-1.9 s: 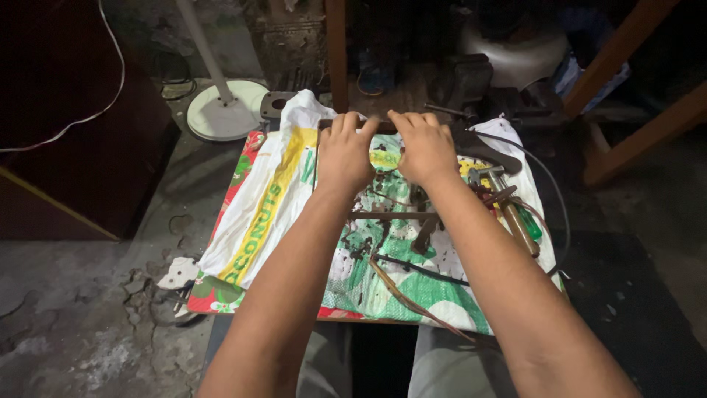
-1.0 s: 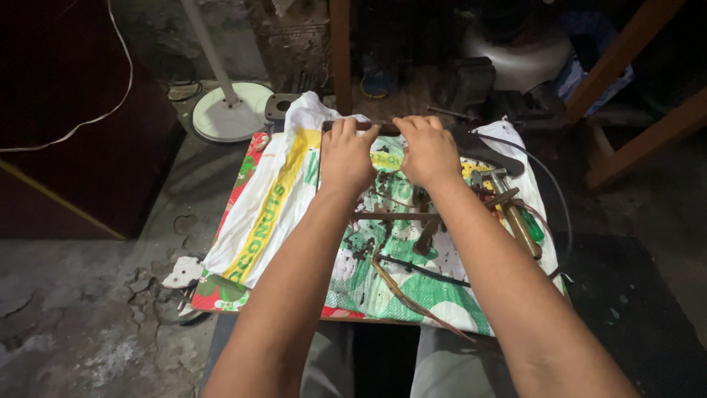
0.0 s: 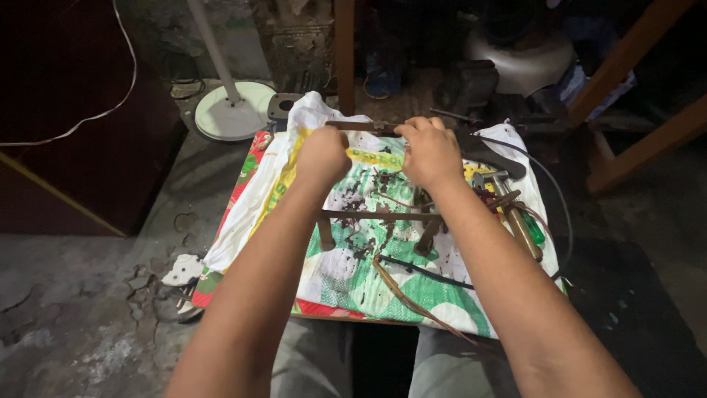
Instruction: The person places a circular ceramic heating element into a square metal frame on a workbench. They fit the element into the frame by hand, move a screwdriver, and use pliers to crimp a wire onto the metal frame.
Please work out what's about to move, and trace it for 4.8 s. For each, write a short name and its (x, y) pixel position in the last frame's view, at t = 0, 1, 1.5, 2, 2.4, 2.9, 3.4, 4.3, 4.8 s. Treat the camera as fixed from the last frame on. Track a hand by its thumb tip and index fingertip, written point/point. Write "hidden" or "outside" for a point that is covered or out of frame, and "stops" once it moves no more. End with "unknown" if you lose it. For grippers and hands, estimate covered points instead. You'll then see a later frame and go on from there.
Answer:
left hand: (339, 155)/(344, 151) (339, 155)/(334, 128) (331, 146)/(328, 143) (337, 125)/(331, 147) (341, 135)/(329, 147) (350, 163)/(346, 117) (351, 161)/(347, 133) (358, 159)/(346, 135) (349, 145)/(346, 135)
right hand: (409, 150)/(396, 130) (417, 158)/(388, 126) (416, 158)/(386, 121) (413, 152)/(394, 126) (411, 151)/(391, 127) (466, 147)/(462, 137) (519, 200)/(514, 194) (404, 179)/(402, 151) (407, 161)/(397, 143)

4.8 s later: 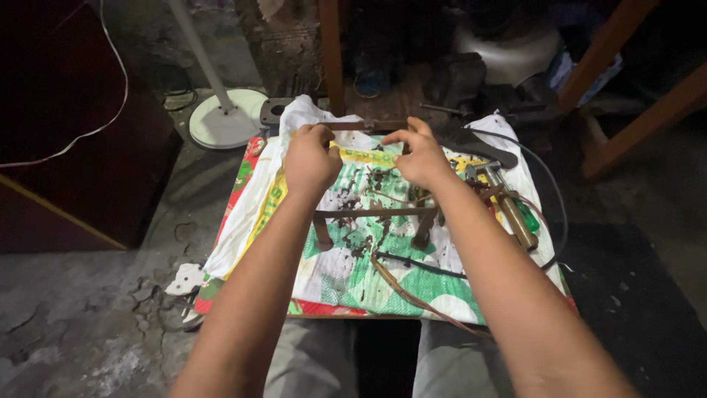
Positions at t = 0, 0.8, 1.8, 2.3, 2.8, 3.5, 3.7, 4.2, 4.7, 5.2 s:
heating coil in orange and clear packet: hidden hidden hidden hidden hidden (227, 146) (292, 161) (302, 164) (370, 158) (402, 163)
left hand: (334, 148)/(331, 138) (325, 161)/(320, 143) (194, 294)/(188, 283) (198, 323)/(189, 321) (192, 324)/(186, 329) (214, 172)/(213, 155) (260, 185)/(260, 177) (214, 238)/(201, 252) (228, 261)/(211, 244) (272, 265)/(262, 254)
right hand: (393, 160)/(382, 143) (387, 167)/(380, 152) (351, 198)/(351, 177) (345, 199)/(344, 179) (362, 188)/(362, 167) (305, 165)/(306, 150) (295, 177)/(303, 157) (318, 167)/(320, 140) (387, 154)/(386, 135) (422, 156)/(417, 138)

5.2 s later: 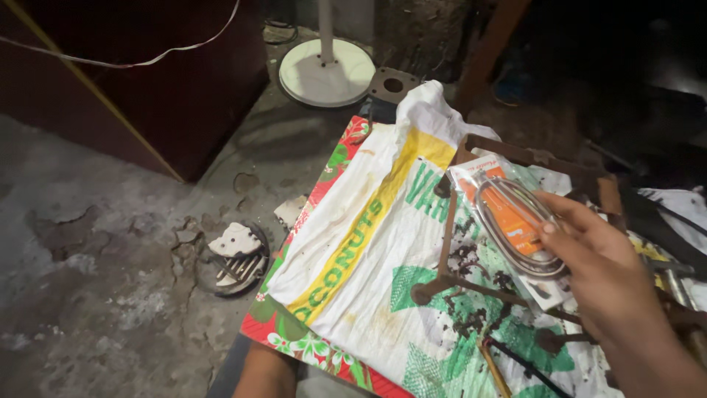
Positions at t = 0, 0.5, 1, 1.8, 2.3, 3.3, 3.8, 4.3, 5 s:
round grooved ceramic heater plate: hidden hidden (252, 170) (479, 157) (479, 160) (481, 156) (483, 164) (479, 181) (473, 188)
heating coil in orange and clear packet: (514, 224) (524, 226) (519, 205) (564, 176) (547, 164) (570, 229) stops
left hand: (328, 277)/(320, 263) (340, 278)/(333, 276) (248, 181)/(234, 170) (459, 160)/(456, 150) (461, 165)/(452, 149) (464, 160)/(455, 143) (460, 156)/(448, 139) (448, 161)/(441, 166) (438, 166)/(425, 164)
right hand: (545, 227)/(535, 203) (562, 229)/(552, 209) (542, 208)/(539, 191) (545, 192)/(595, 176) (540, 188)/(583, 166) (511, 176)/(536, 156) (520, 180)/(540, 161) (526, 183)/(534, 169) (517, 187)/(521, 177)

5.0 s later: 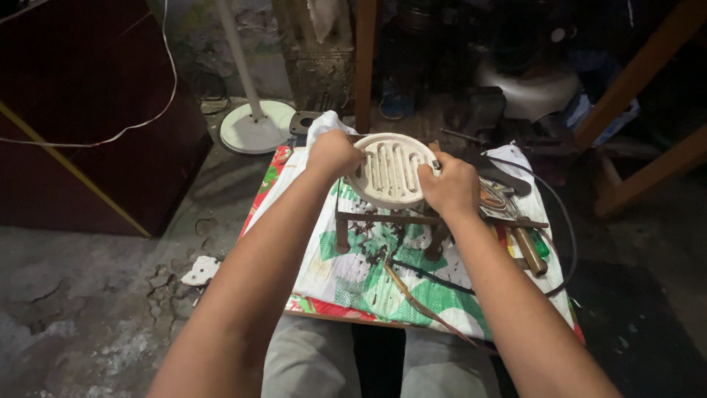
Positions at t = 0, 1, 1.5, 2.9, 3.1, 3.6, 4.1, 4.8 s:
round grooved ceramic heater plate: (391, 170) (403, 162) (393, 133) (403, 145) (405, 146) (406, 149) stops
left hand: (359, 155)/(349, 154) (375, 128)/(362, 160) (356, 120)/(364, 143) (365, 135)/(359, 153) (359, 137)/(357, 158) (347, 133)/(349, 161) (352, 130)/(355, 147) (343, 153)/(341, 147)
right hand: (423, 164)/(429, 154) (436, 155)/(445, 143) (422, 146)/(429, 125) (423, 158)/(442, 135) (426, 160)/(443, 135) (429, 159)/(444, 134) stops

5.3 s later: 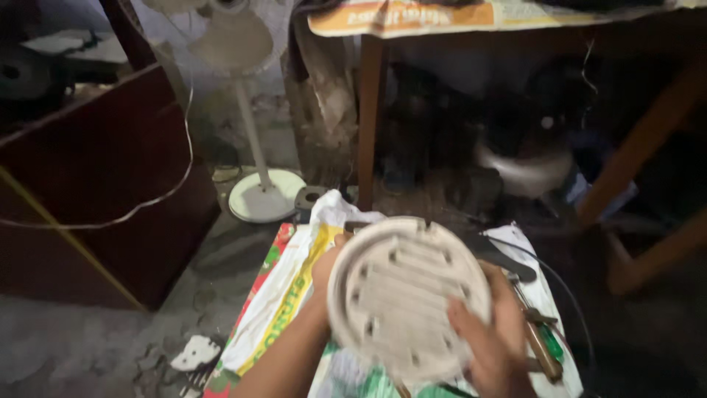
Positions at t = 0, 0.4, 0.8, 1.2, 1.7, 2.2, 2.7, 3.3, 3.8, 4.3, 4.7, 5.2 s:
round grooved ceramic heater plate: (409, 298) (479, 351) (417, 255) (412, 259) (414, 254) (407, 261) (404, 267) (393, 263) (398, 262) (399, 265) (397, 266) (397, 273)
left hand: (349, 239)/(350, 250) (346, 258)/(340, 245) (348, 253)/(341, 248) (368, 239)/(356, 232) (377, 241)/(361, 223) (368, 247)/(355, 232) (363, 258)/(356, 246) (359, 259)/(348, 233) (361, 253)/(351, 231) (361, 255)/(353, 235) (359, 260)/(355, 246) (358, 261)/(356, 248)
right hand: (454, 300)/(459, 265) (487, 350)/(482, 300) (437, 254)/(450, 233) (431, 254)/(448, 227) (444, 244)/(452, 224) (438, 243)/(445, 231) (430, 252)/(436, 234) (427, 246)/(428, 226) (434, 243)/(434, 228) (434, 245)/(431, 231) (427, 250)/(424, 231) (422, 255)/(415, 237)

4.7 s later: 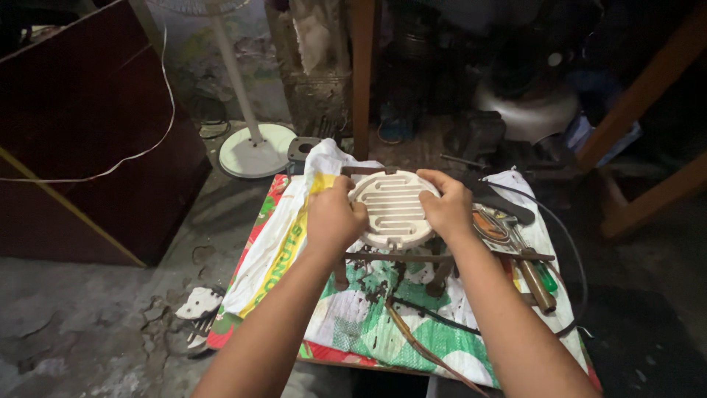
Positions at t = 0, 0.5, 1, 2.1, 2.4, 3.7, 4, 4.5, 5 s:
round grooved ceramic heater plate: (394, 209) (394, 216) (390, 207) (396, 199) (395, 197) (390, 182) (391, 198) (396, 205) (398, 205)
left hand: (356, 204)/(351, 190) (354, 205)/(352, 192) (347, 195)/(346, 184) (360, 177)/(364, 178) (357, 176)/(360, 176) (353, 179)/(353, 168) (356, 180)/(352, 172) (370, 187)/(358, 183) (374, 196)/(357, 180)
right hand: (425, 191)/(421, 173) (419, 198)/(412, 181) (424, 188)/(419, 172) (436, 178)/(431, 171) (431, 181)/(431, 170) (415, 185)/(433, 154) (422, 182)/(429, 172) (422, 191)/(430, 185) (418, 197)/(424, 187)

